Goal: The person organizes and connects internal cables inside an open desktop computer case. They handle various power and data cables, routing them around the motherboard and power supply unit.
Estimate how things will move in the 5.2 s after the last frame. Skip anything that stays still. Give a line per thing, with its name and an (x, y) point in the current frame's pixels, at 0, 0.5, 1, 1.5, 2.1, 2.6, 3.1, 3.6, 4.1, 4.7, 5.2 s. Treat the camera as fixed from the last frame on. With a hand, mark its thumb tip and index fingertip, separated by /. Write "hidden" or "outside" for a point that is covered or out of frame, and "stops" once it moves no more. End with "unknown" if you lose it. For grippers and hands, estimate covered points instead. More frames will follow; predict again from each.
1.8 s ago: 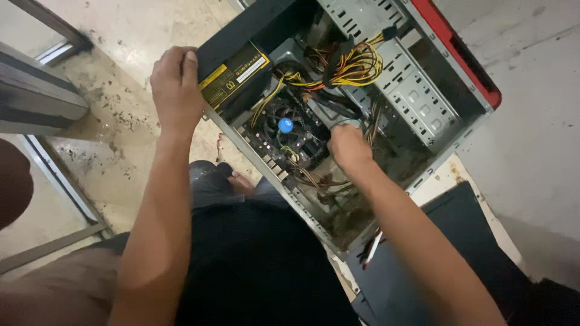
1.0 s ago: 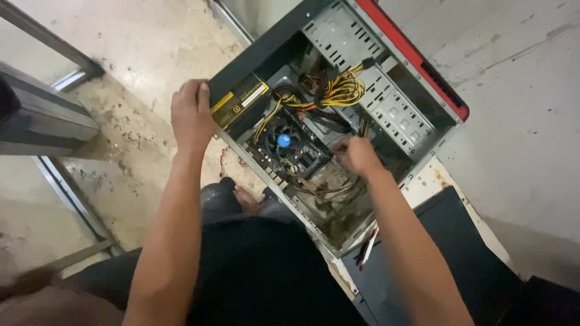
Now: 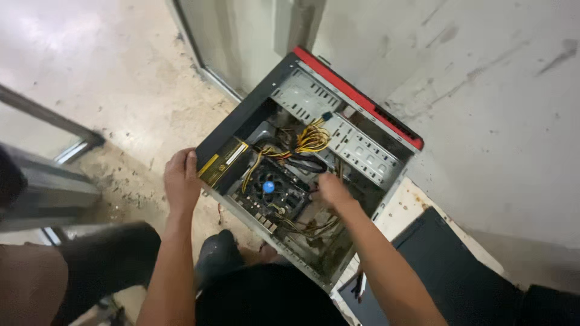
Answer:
thin multicolored wire bundle with small connector: (314, 190) (331, 182) (328, 175) (319, 175) (315, 179) (315, 180) (315, 181) stops
left hand: (189, 153)/(195, 150) (191, 152)/(195, 150) (293, 188)/(300, 180) (295, 196)/(301, 195) (317, 182)/(319, 183) (320, 182)/(322, 179) (321, 187)/(324, 180) (307, 185)/(310, 177) (310, 185)/(314, 179) (311, 187)/(313, 182) (307, 186)/(310, 182)
right hand: (318, 186)/(321, 192) (329, 182)/(330, 189) (332, 174)/(325, 175) (326, 171)/(324, 171) (319, 177)/(315, 182) unknown

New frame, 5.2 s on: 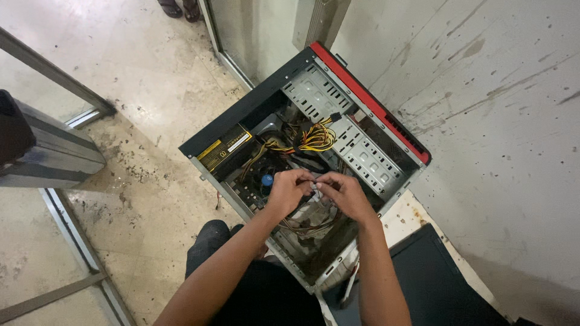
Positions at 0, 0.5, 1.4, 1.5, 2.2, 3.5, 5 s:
left hand: (307, 183)/(311, 179) (307, 182)/(312, 177) (306, 179)/(308, 177) (306, 179)/(307, 177) (309, 183)/(310, 181) (312, 198)/(308, 195) (310, 186)/(307, 187)
right hand: (318, 184)/(315, 184) (321, 183)/(317, 186) (325, 178)/(320, 176) (327, 176)/(321, 172) (320, 184)/(318, 186) (316, 192)/(315, 195) (317, 186)/(321, 193)

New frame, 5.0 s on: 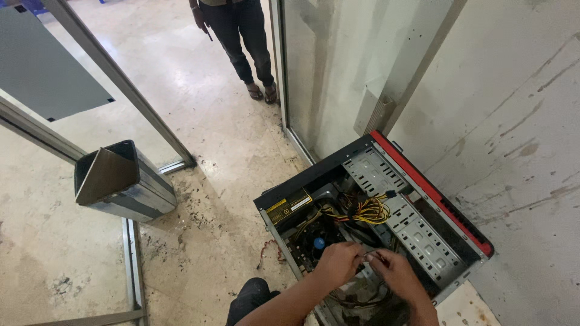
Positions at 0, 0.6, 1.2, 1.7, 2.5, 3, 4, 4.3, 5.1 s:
thin multicolored wire bundle with small connector: (366, 255) (366, 256) (366, 256) (365, 256) (366, 257) (365, 257) (366, 257) (379, 260) (379, 257)
left hand: (360, 257)/(358, 257) (363, 255)/(363, 257) (360, 257)/(364, 253) (362, 259)/(361, 257) (365, 259)/(362, 260) (366, 263)/(368, 253) (364, 260)/(358, 261) (359, 267)/(360, 262) (295, 211)/(298, 202)
right hand: (368, 258)/(372, 266) (369, 257)/(369, 264) (371, 258)/(369, 260) (369, 259)/(367, 259) (370, 258)/(369, 264) (369, 258)/(370, 265) (369, 258)/(377, 265) (381, 256)/(381, 259) (377, 260)/(381, 259)

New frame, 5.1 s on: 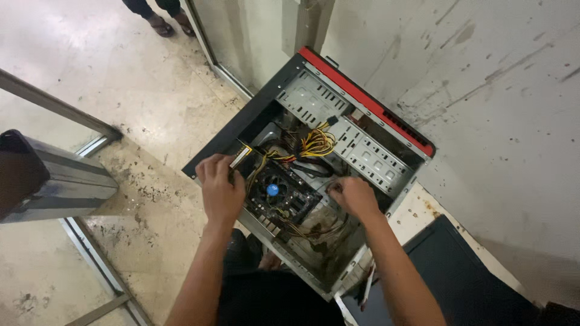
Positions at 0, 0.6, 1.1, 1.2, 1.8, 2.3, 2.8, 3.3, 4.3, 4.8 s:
thin multicolored wire bundle with small connector: (333, 188) (324, 187) (321, 190) (317, 190) (319, 190) (315, 190) (316, 193) (315, 194) (316, 196) (327, 202)
left hand: (232, 170)/(232, 159) (235, 173)/(235, 167) (237, 175)/(237, 168) (237, 175)/(238, 166) (239, 175)/(239, 167) (235, 172)/(237, 166) (239, 177)/(239, 167) (243, 182)/(243, 170) (224, 176)/(227, 176) (217, 173)/(224, 170)
right hand: (331, 193)/(335, 189) (322, 189)/(328, 192) (319, 195)/(323, 195) (316, 194)/(318, 193) (317, 191)/(321, 197) (319, 193)/(322, 201) (321, 197)/(322, 201) (319, 197)/(322, 202) (310, 198)/(316, 207) (328, 203)/(331, 210)

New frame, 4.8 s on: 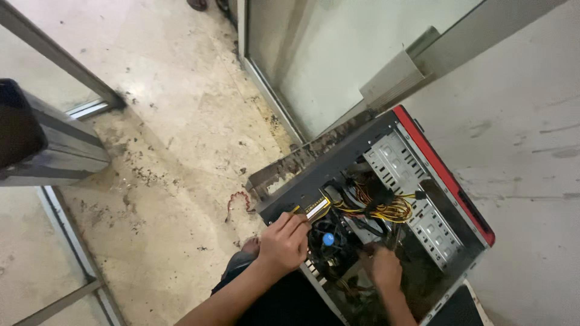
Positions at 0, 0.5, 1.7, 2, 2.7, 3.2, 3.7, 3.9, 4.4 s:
thin multicolored wire bundle with small connector: (368, 252) (363, 250) (366, 248) (372, 250) (388, 255) (383, 251) (384, 248) (383, 250) (375, 251)
right hand: (370, 254)/(371, 261) (370, 254)/(367, 253) (361, 250)/(365, 252) (366, 254)/(365, 250) (397, 252)/(390, 245) (387, 254)/(381, 246) (387, 252)/(383, 246) (383, 250)/(382, 249) (380, 252)/(381, 261)

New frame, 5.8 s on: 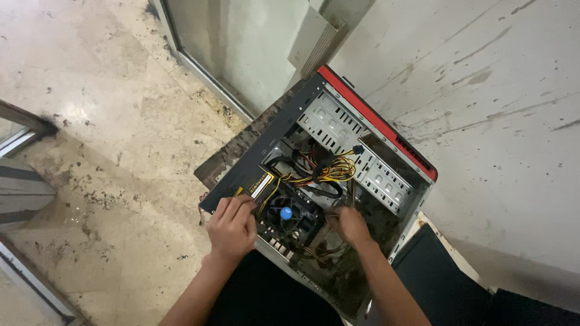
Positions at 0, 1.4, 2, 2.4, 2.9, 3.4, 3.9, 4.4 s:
right hand: (328, 219)/(329, 217) (329, 218)/(332, 214) (327, 216)/(327, 213) (329, 219)/(330, 218) (330, 218)/(328, 217) (329, 223)/(333, 229) (324, 219)/(329, 223) (327, 221)/(328, 229)

